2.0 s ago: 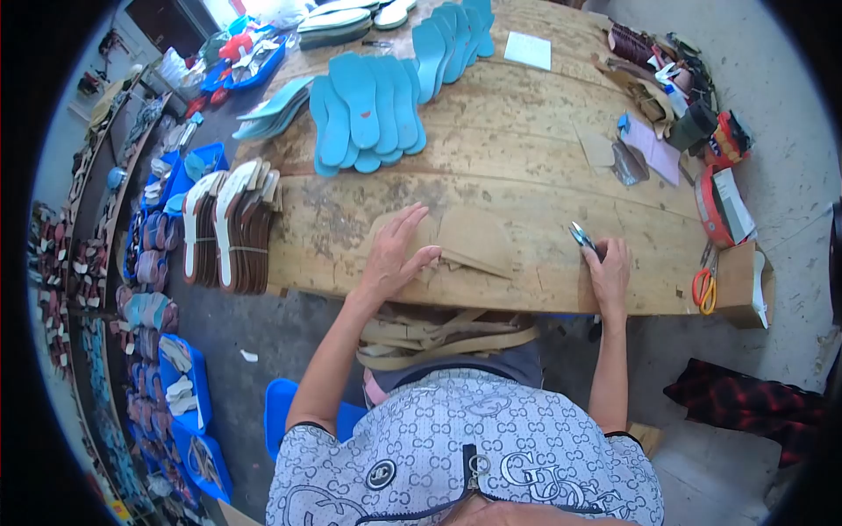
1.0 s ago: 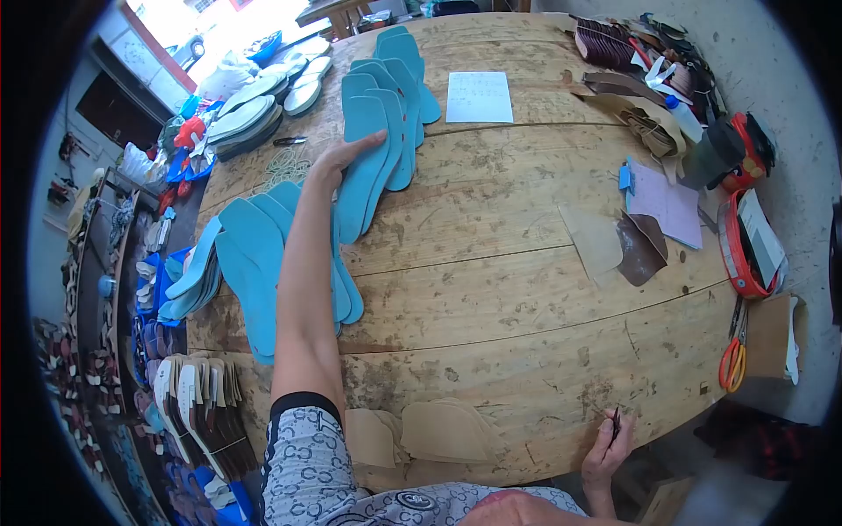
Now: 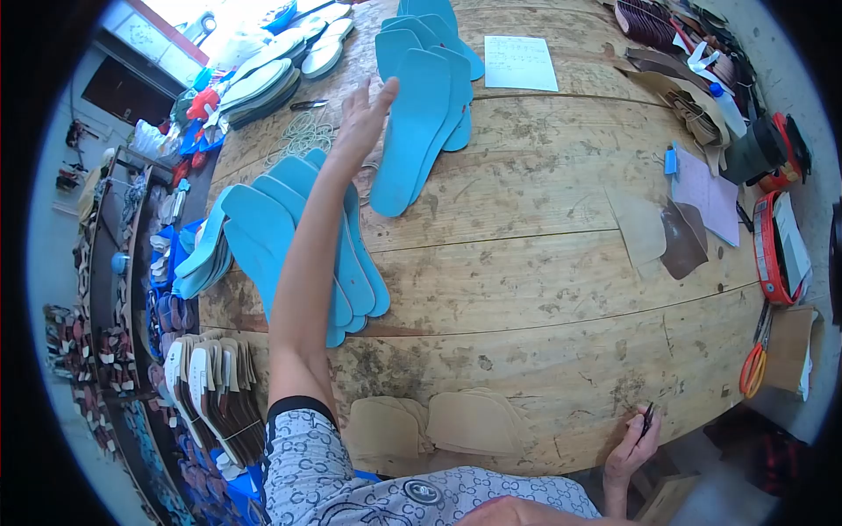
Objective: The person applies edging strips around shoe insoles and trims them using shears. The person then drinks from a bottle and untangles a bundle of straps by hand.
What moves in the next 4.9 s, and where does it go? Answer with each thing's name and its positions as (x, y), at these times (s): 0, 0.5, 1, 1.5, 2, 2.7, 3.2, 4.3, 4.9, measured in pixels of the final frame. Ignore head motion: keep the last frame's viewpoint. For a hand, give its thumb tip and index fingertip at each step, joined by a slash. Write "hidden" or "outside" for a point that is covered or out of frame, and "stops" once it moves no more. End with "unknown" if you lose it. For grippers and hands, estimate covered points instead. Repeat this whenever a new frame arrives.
small black thread snips: (646, 419) (643, 419) (643, 419) (655, 416) (526, 518) (487, 496) hidden hidden (698, 511)
blue insole with white underside: (412, 129) (413, 122) (464, 193) (531, 304) stops
blue insole with white underside: (451, 116) (454, 113) (508, 190) (572, 369) stops
long brown edging strip: (469, 471) (469, 471) (469, 471) (469, 471) (469, 471) (419, 485) outside (750, 450) (592, 457)
left hand: (390, 79)/(365, 85) (426, 69)/(419, 83) (467, 124)/(453, 132) (468, 295)/(452, 261) (334, 472)/(340, 457) (354, 472)/(349, 466) (234, 522)/(230, 523) outside outside/(525, 522)
right hand: (642, 420)/(640, 410) (639, 418)/(640, 408) (640, 419)/(639, 411) (647, 421)/(646, 411) (506, 517)/(501, 510) (485, 502)/(489, 493) outside unknown

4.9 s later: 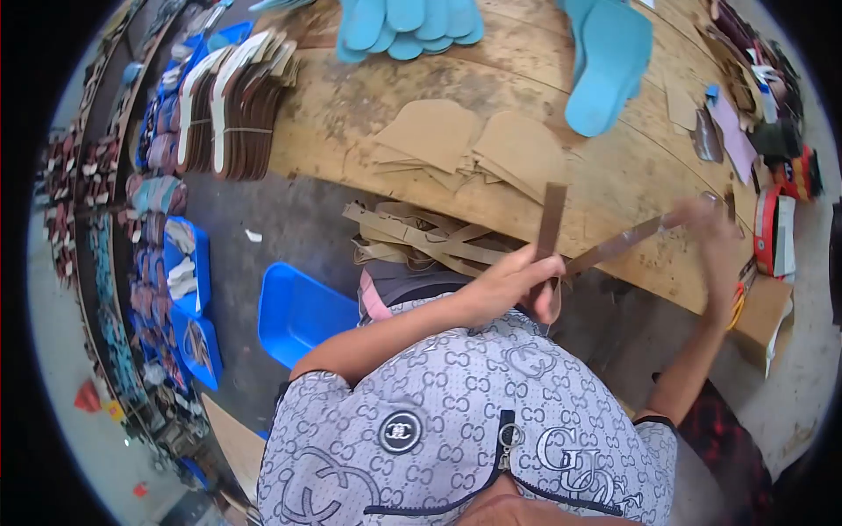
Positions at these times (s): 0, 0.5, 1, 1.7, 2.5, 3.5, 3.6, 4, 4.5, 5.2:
small black thread snips: (730, 315) (616, 242) (624, 254) (578, 293) (668, 266) (681, 216) (649, 218) (606, 229) (595, 218) hidden
blue insole with white underside: (608, 68) (608, 68) (608, 68) (608, 68) (608, 68) (561, 128) (557, 167) (539, 199) (531, 200) (532, 225)
long brown edging strip: (618, 243) (682, 222) (682, 230) (656, 231) (698, 230) (729, 244) (730, 251) (710, 262) (693, 248) (668, 237)
left hand: (556, 257)/(560, 274) (587, 227)/(589, 217) (582, 235)/(585, 233) (555, 259)/(554, 258) (653, 182)/(664, 165) (533, 100)/(610, 160) (536, 155)/(584, 197) (548, 214)/(581, 199) (541, 209)/(540, 201) (513, 259)/(523, 202)
right hand: (691, 215)/(682, 206) (590, 232)/(581, 233) (607, 242)/(597, 254) (582, 264)/(568, 258) (661, 248)/(655, 239) (656, 190)/(648, 176) (623, 198)/(611, 195) (572, 207)/(568, 209) (558, 201)/(561, 202) (677, 206)/(673, 215)

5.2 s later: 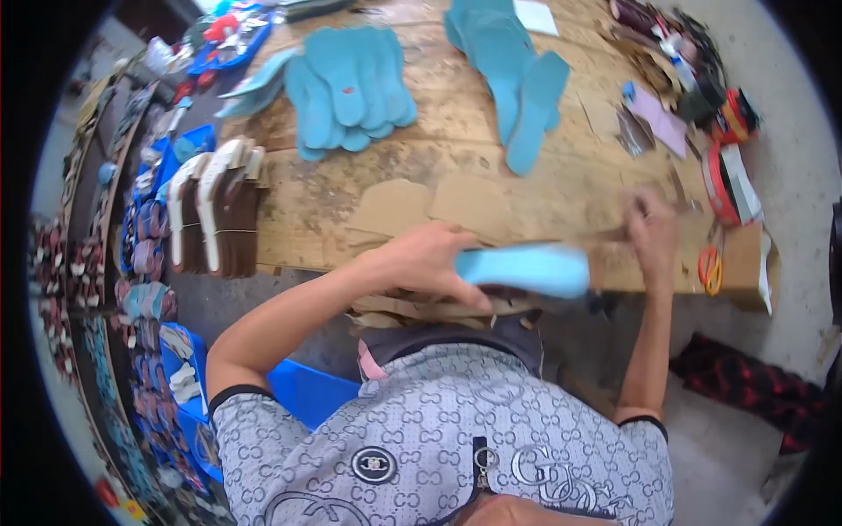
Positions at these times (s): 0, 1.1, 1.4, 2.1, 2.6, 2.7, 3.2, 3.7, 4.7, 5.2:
small black thread snips: hidden hidden (580, 262) (589, 250) (596, 240) (592, 239) (571, 234) (635, 285) hidden hidden
blue insole with white underside: (487, 267) (479, 290) (486, 314) (488, 329) (490, 305) (488, 306) (471, 280) (469, 291) (530, 284) (574, 239)
long brown edging strip: (608, 237) (638, 197) (625, 190) (627, 199) (617, 188) (634, 192) (628, 185) (636, 210) (636, 204) (666, 201)
fanned pile of blue insoles: (350, 87) (350, 87) (350, 87) (350, 87) (363, 75) (374, 70) (377, 79) stops
left hand: (477, 298)/(477, 250) (503, 307)/(505, 275) (498, 340)/(507, 288) (455, 338)/(465, 339) (356, 115)/(313, 99) (363, 104)/(322, 85) (525, 310)/(512, 234) (503, 321)/(520, 254) (529, 194)/(528, 185) (530, 294)/(526, 225)
right hand: (613, 207)/(613, 217) (555, 227)/(512, 227) (561, 239)/(541, 250) (574, 241)/(556, 268) (585, 227)/(567, 250) (580, 223)/(563, 246) (560, 203)/(527, 199) (627, 260)/(607, 261) (566, 265)/(552, 248) (578, 273)/(545, 213)

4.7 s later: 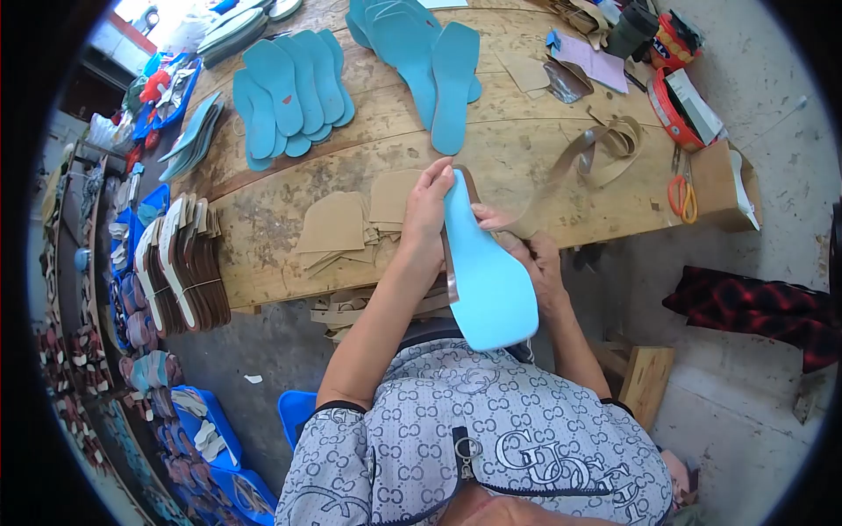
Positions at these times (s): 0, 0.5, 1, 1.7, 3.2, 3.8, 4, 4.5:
small black thread snips: hidden hidden (530, 241) (566, 204) (509, 237) (438, 230) (388, 233) (356, 281)
blue insole with white underside: (482, 263) (508, 204) (481, 243) (513, 243) (451, 299) (404, 312) (365, 317) (283, 236)
long brown edging strip: (579, 151) (609, 143) (584, 143) (587, 149) stops
left hand: (455, 173)/(455, 164) (472, 276)/(453, 206) (440, 299)/(449, 242) (502, 322)/(497, 243) (422, 272)/(444, 294) (389, 298)/(412, 290) (351, 265)/(372, 266) (236, 215)/(263, 207)
right hand: (507, 235)/(488, 221) (508, 243)/(469, 188) (506, 241)/(486, 212) (536, 196)/(533, 205) (470, 243)/(459, 244) (410, 245)/(396, 247) (361, 252)/(355, 248) (335, 284)/(349, 287)

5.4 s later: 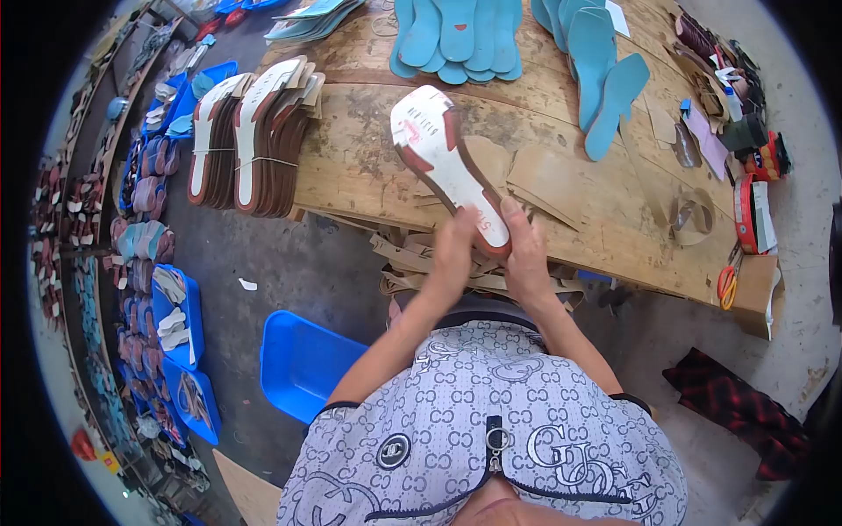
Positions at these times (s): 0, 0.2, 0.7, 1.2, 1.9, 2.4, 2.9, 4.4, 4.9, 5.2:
small black thread snips: hidden hidden (476, 170) (567, 212) (585, 232) (578, 225) (588, 221) (643, 222) (642, 222) (636, 217)
blue insole with white underside: (449, 168) (394, 236) (418, 237) (484, 240) (504, 251) (505, 250) (495, 249) (364, 141) stops
blue insole with white underside: (614, 105) (614, 105) (614, 105) (614, 105) (614, 105) (614, 105) (614, 105) (556, 199) (567, 207) (566, 207)
tan toe cover piece: (484, 160) (484, 160) (456, 162) (505, 219) (534, 199) (516, 200) (521, 207) (402, 104) stops
left hand: (464, 208)/(485, 206) (357, 208)/(406, 187) (419, 234)/(438, 226) (500, 234)/(506, 223) (506, 274)/(517, 263) (512, 260)/(510, 237) (502, 293)/(467, 247) (575, 172)/(586, 162) (559, 182)/(562, 175) (557, 179)/(559, 176)
right hand: (514, 200)/(483, 211) (453, 252)/(457, 272) (476, 179)/(471, 163) (547, 206)/(540, 207) (575, 206)/(556, 215) (563, 208)/(549, 226) (581, 207)/(570, 218) (622, 204)/(614, 201) (617, 203)/(611, 204) (612, 194)/(605, 197)

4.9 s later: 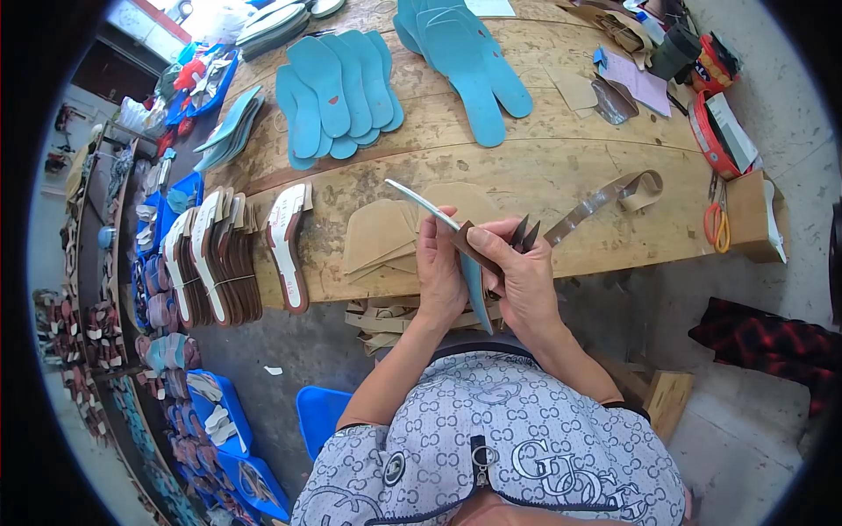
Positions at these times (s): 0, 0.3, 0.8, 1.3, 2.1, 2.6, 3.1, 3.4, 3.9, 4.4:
small black thread snips: (522, 238) (519, 232) (559, 192) (572, 221) (590, 266) (543, 301) (577, 257) (587, 262) (579, 249) (552, 228)
blue insole with white underside: (459, 245) (462, 242) (509, 225) (470, 240) (501, 314) (499, 306) (492, 325) (489, 303) (498, 324) (461, 291)
long brown edging strip: (599, 201) (598, 199) (631, 190) (586, 217) (595, 200) (594, 198) (583, 190) (603, 198) (578, 186) (589, 185)
left hand: (441, 224)/(449, 212) (440, 221)/(449, 213) (467, 218)/(439, 157) (503, 270)/(492, 278) (494, 366)/(493, 299) (527, 324)/(520, 300) (510, 353)/(522, 301) (506, 326)/(508, 271) (515, 301)/(496, 313) (527, 301)/(496, 220)
right hand: (481, 232)/(478, 234) (478, 223)/(477, 227) (534, 190)/(534, 190) (629, 202)/(620, 206) (568, 259)/(557, 276) (551, 269)/(530, 255) (552, 243)/(553, 264) (572, 243)/(555, 260) (568, 242)/(552, 262) (533, 200)/(509, 198)

